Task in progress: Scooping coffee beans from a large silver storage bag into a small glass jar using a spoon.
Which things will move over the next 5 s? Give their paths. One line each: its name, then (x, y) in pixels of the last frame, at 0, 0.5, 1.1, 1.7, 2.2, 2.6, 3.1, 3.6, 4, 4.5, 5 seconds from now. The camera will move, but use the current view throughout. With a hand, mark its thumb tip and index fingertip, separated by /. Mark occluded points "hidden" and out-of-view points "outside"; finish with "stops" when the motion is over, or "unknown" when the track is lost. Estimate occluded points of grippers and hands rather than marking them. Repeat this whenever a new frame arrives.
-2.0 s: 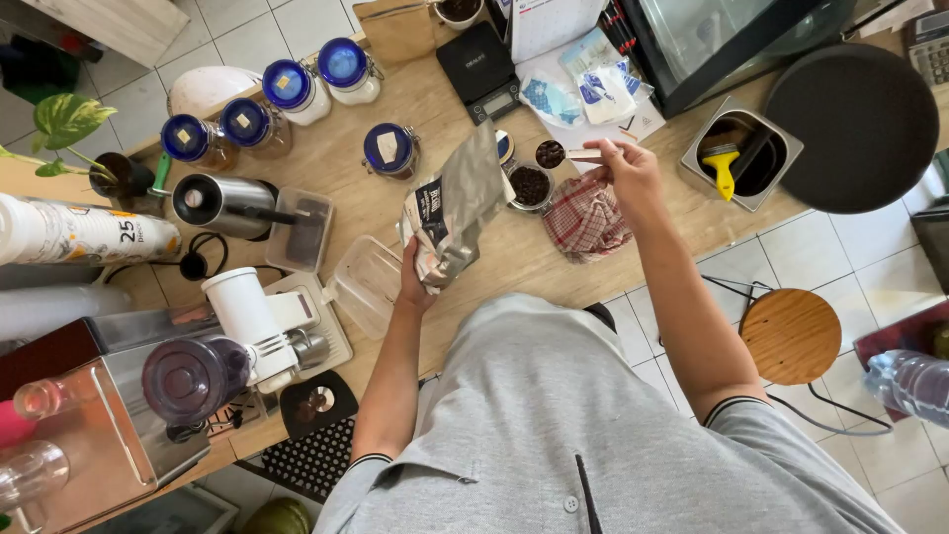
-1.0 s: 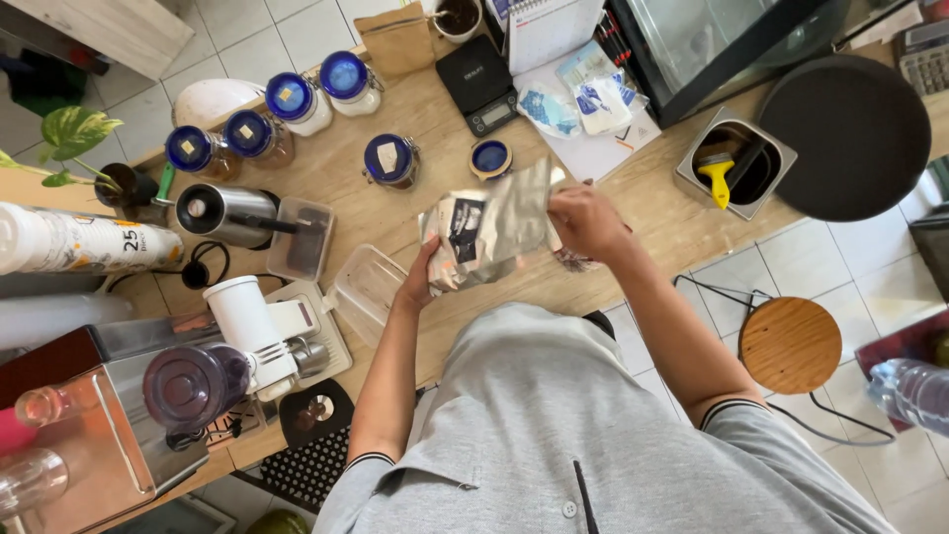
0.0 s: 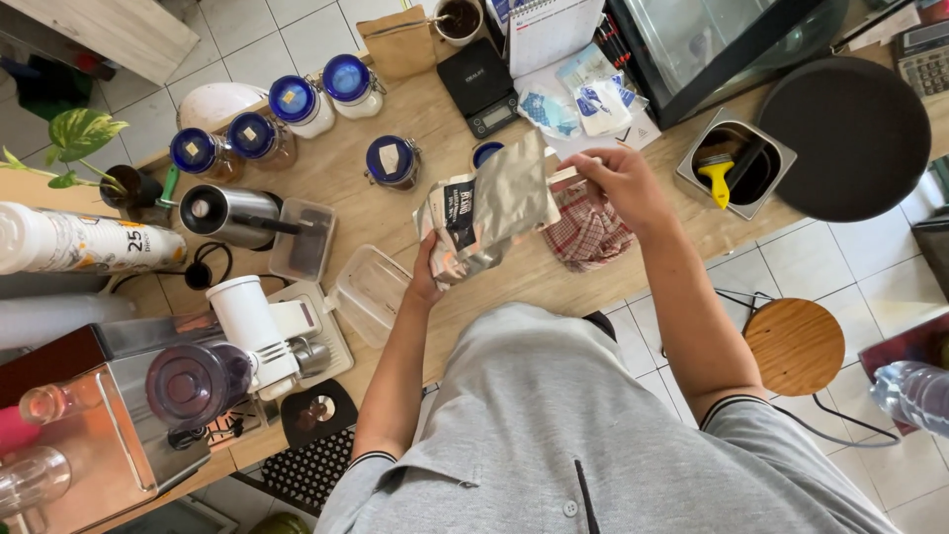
silver coffee bean bag: (486, 209) (449, 218) (472, 218) (490, 228) (493, 230) (489, 209) (455, 216) (467, 229) (448, 227) (414, 238) (426, 233)
metal measuring scoop: (562, 175) (553, 177) (550, 177) (554, 177) (558, 178) (560, 178) (559, 171) (534, 186) stops
left hand: (427, 232)/(452, 231) (410, 250)/(438, 245) (423, 237)/(451, 235) (437, 224)/(462, 227) (436, 240)/(463, 243) (432, 235)/(457, 233) (415, 248)/(446, 246) (425, 248)/(456, 246) (419, 253)/(451, 253) (393, 261)/(430, 261) (402, 259)/(437, 257)
right hand: (573, 158)/(563, 168) (577, 169)/(566, 170) (587, 171)/(571, 172) (503, 252)/(518, 240) (519, 244)/(519, 205) (573, 161)/(563, 171) (585, 160)/(574, 166) (541, 201)/(533, 197) (534, 193)/(534, 191) (540, 199)/(537, 200) (542, 200)/(538, 200)

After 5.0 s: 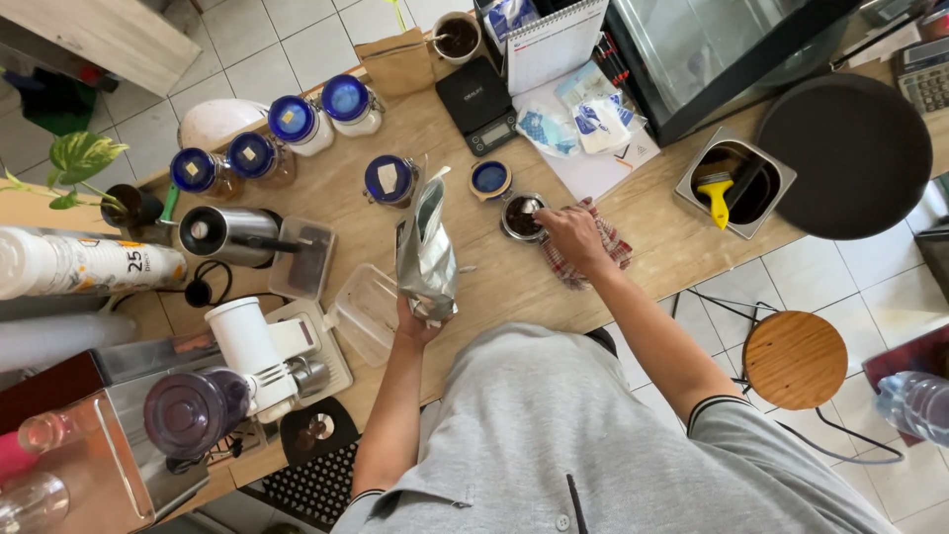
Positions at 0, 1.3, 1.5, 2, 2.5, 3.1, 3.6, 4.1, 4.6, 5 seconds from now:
silver coffee bean bag: (426, 252) (488, 264) (488, 267) (495, 236) (437, 235) (453, 239) (462, 241) (457, 244) (452, 243) (475, 247)
metal measuring scoop: (535, 209) hidden hidden hidden (557, 181) (538, 211) (520, 224) (525, 212) (540, 198) (530, 238)
left hand: (402, 279)/(437, 275) (439, 259)/(467, 266) (442, 253)/(470, 265) (431, 255)/(461, 254) (398, 267)/(429, 257) (414, 269)/(441, 260) (420, 265)/(446, 258) (416, 266)/(444, 260) (413, 265)/(443, 261) (426, 261)/(453, 263)
right hand: (540, 219)/(536, 219) (505, 277)/(515, 276) (500, 270)/(484, 275) (552, 207)/(543, 210) (597, 169)/(583, 171) (544, 221)/(537, 222) (526, 227)/(522, 226) (533, 217)/(530, 215) (555, 213)/(543, 206) (542, 239)/(539, 241)

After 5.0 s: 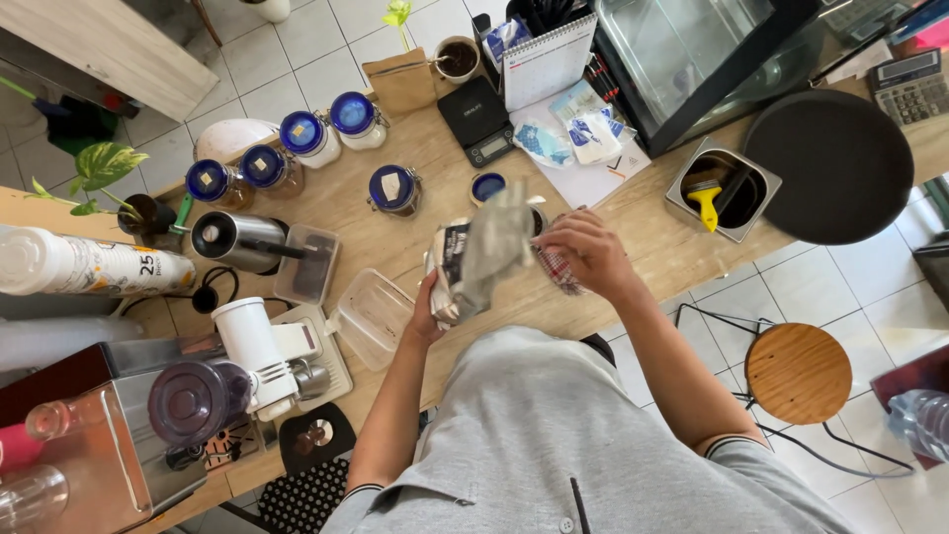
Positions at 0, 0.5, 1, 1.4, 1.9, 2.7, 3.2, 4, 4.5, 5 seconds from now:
silver coffee bean bag: (477, 257) (484, 269) (500, 249) (475, 249) (452, 250) (459, 254) (459, 255) (459, 252) (469, 251) (496, 270)
metal measuring scoop: (531, 242) (540, 230) (548, 218) (555, 208) (555, 218) (531, 221) (532, 230) (537, 234) (548, 217) hidden
right hand: (543, 243)/(539, 244) (505, 280)/(506, 279) (535, 269)/(534, 251) (585, 187)/(571, 195) (565, 209)/(560, 212) (534, 229)/(532, 226) (535, 238)/(532, 237) (547, 254)/(544, 245) (581, 226)/(574, 225) (515, 274)/(517, 268)

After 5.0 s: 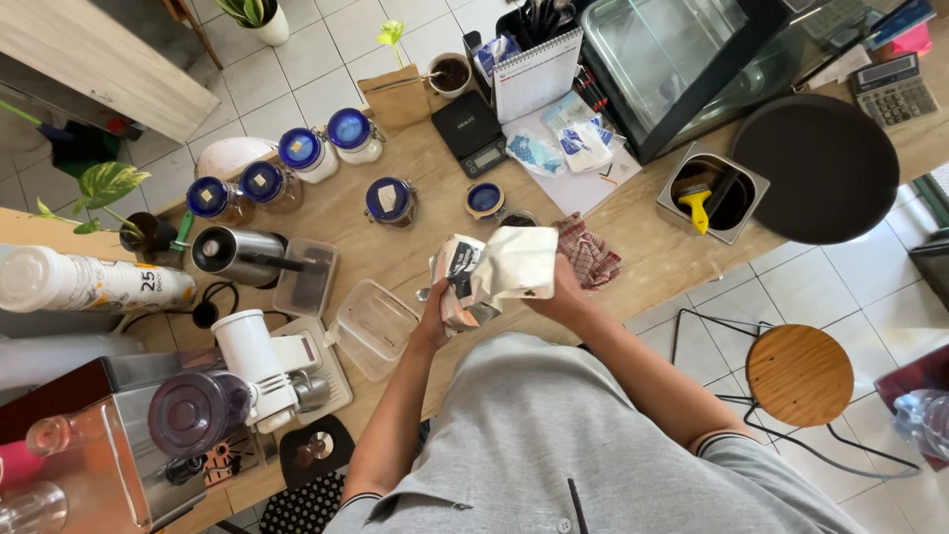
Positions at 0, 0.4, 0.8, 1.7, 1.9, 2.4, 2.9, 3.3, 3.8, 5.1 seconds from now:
silver coffee bean bag: (494, 274) (495, 281) (502, 256) (436, 247) (442, 250) (448, 249) (461, 264) (509, 274) (517, 291) (585, 225)
metal measuring scoop: hidden hidden hidden (542, 211) (529, 215) (522, 238) (539, 237) hidden hidden hidden
left hand: (443, 272)/(468, 282) (447, 272)/(472, 278) (442, 271)/(467, 272) (403, 278)/(435, 276) (408, 280)/(437, 275) (414, 278)/(445, 275) (419, 282)/(448, 277) (452, 279)/(472, 282) (461, 282)/(485, 288) (526, 240)/(543, 235)
right hand: (512, 277)/(514, 271) (515, 284)/(506, 281) (552, 243)/(551, 252) (548, 207)/(547, 206) (533, 224)/(531, 221) (533, 251)/(521, 248) (564, 250)/(557, 244) (557, 289)/(560, 294) (542, 321)/(550, 313) (648, 200)/(645, 205)

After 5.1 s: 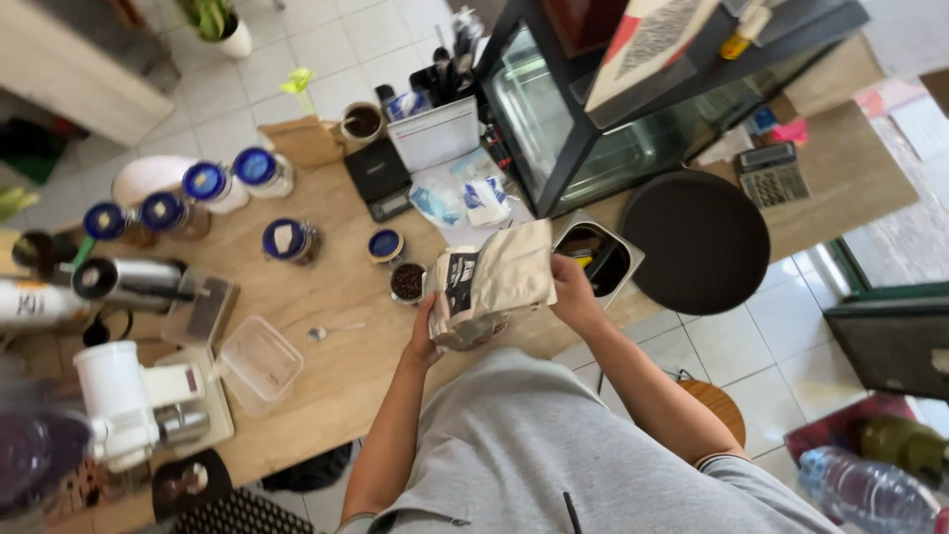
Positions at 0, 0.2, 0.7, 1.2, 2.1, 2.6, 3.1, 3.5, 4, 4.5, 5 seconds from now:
silver coffee bean bag: (491, 282) (491, 280) (407, 283) (338, 303) (339, 295) (301, 277) (341, 293) (336, 295) (347, 297) (344, 304) (356, 300)
metal measuring scoop: hidden hidden (471, 221) (405, 243) (393, 259) (377, 249) (296, 294) (302, 274) hidden hidden hidden
left hand: (430, 290)/(451, 286) (432, 290)/(454, 292) (356, 307)/(389, 297) (287, 323)/(330, 318) (294, 311)/(339, 320) (264, 296)/(306, 309) (292, 302)/(332, 311) (294, 302)/(332, 313) (293, 298)/(327, 307) (292, 299)/(320, 305) (297, 296)/(330, 305)
right hand: (529, 270)/(528, 274) (538, 250)/(536, 264) (504, 196)/(492, 202) (422, 230)/(414, 233) (394, 266)/(393, 263) (389, 265)/(379, 255) (305, 295)/(311, 296) (323, 290)/(319, 290) (349, 297)/(359, 301) (345, 312)/(362, 312) (347, 315)/(366, 312)

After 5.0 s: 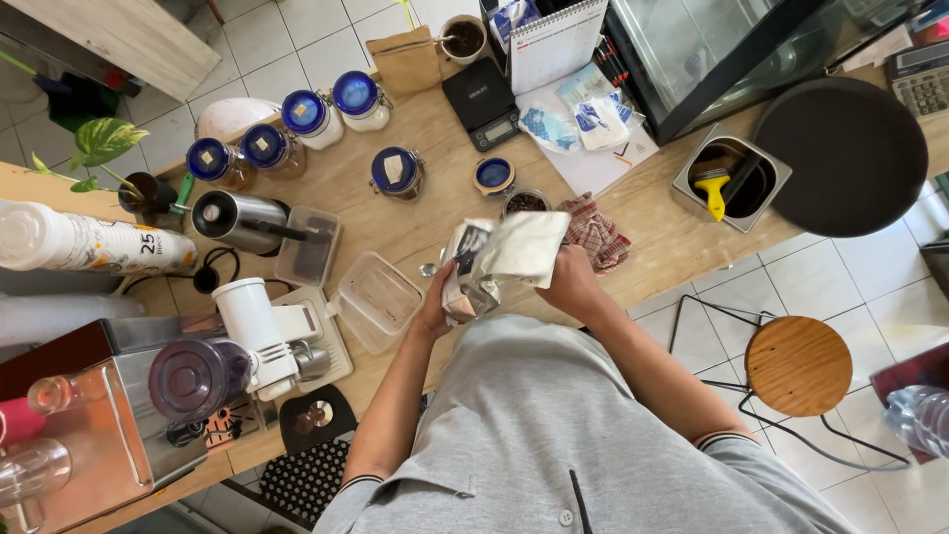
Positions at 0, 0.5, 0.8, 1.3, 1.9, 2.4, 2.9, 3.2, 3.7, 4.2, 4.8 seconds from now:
silver coffee bean bag: (501, 261) (492, 266) (501, 266) (494, 243) (457, 245) (467, 244) (469, 244) (470, 249) (493, 258) stops
metal measuring scoop: hidden hidden hidden (573, 210) (561, 210) (540, 227) (528, 225) (506, 245) hidden hidden hidden
left hand: (444, 261)/(473, 268) (445, 262)/(474, 262) (440, 262)/(471, 264) (437, 258)/(467, 260) (416, 271)/(450, 271) (421, 261)/(453, 270) (423, 255)/(455, 271) (426, 257)/(460, 276) (444, 262)/(468, 274) (440, 262)/(466, 272) (446, 260)/(477, 267)
right hand: (528, 277)/(546, 272) (491, 270)/(495, 268) (532, 273)/(520, 248) (597, 196)/(580, 202) (586, 206)/(572, 203) (548, 245)/(540, 237) (556, 234)/(541, 229) (530, 249)/(519, 250) (536, 247)/(544, 257) (527, 267)/(548, 272) (498, 263)/(499, 260)

